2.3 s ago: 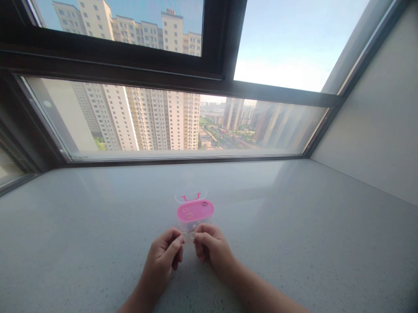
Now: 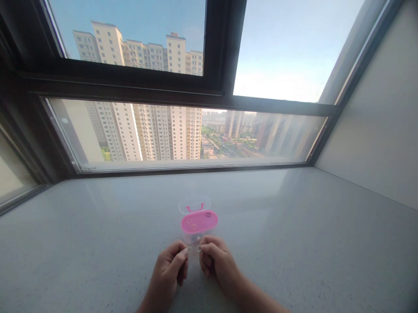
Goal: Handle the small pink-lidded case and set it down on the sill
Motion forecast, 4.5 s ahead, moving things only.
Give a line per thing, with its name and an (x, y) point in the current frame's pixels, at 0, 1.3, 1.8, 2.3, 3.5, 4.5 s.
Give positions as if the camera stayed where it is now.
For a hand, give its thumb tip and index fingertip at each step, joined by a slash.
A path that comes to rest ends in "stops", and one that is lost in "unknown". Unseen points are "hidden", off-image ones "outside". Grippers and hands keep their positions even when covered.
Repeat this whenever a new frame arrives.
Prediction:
right hand: (202, 247)/(206, 254) (203, 244)/(206, 254) (202, 245)/(206, 256) (202, 243)/(206, 256) (201, 243)/(200, 256) (199, 246)/(198, 257)

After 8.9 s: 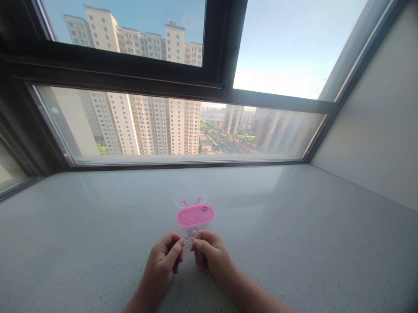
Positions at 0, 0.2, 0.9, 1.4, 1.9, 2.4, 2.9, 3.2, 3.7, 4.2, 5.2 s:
tiny metal hoop earring: (191, 240) (191, 239) (190, 239) (191, 240) (190, 241) (190, 242) (190, 241) (189, 240) (189, 240) (207, 218) (206, 217)
left hand: (185, 239)/(183, 252) (185, 240)/(183, 252) (184, 239)/(185, 250) (184, 238)/(185, 245) (185, 242)/(186, 247) (188, 245)/(190, 252) (189, 247)/(188, 254) (188, 245)/(189, 249) (188, 241)/(187, 247) (184, 238)/(186, 237) (186, 240)/(186, 241)
right hand: (195, 242)/(194, 251) (194, 243)/(194, 251) (194, 243)/(193, 251) (194, 242)/(193, 251) (192, 242)/(191, 252) (190, 241)/(191, 252) (190, 242)/(187, 251) (192, 238)/(185, 241) (190, 239)/(192, 245) (206, 222)/(206, 225) (207, 219)/(207, 223)

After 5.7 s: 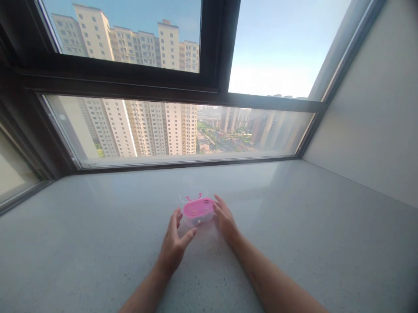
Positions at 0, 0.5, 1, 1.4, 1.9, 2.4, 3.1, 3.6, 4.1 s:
small clear and pink plastic case: (199, 212) (194, 225) (187, 235) (190, 239) (189, 243) (188, 241) (189, 238) (244, 195) (248, 198)
left hand: (192, 226)/(181, 210) (179, 214)/(175, 210) unknown
right hand: (216, 203)/(214, 195) (208, 215)/(208, 202) (204, 231)/(208, 198) (209, 238)/(205, 204) (184, 260)/(182, 224) (188, 256)/(183, 229) (193, 248)/(183, 229) (245, 203)/(243, 191) (229, 207)/(232, 190)

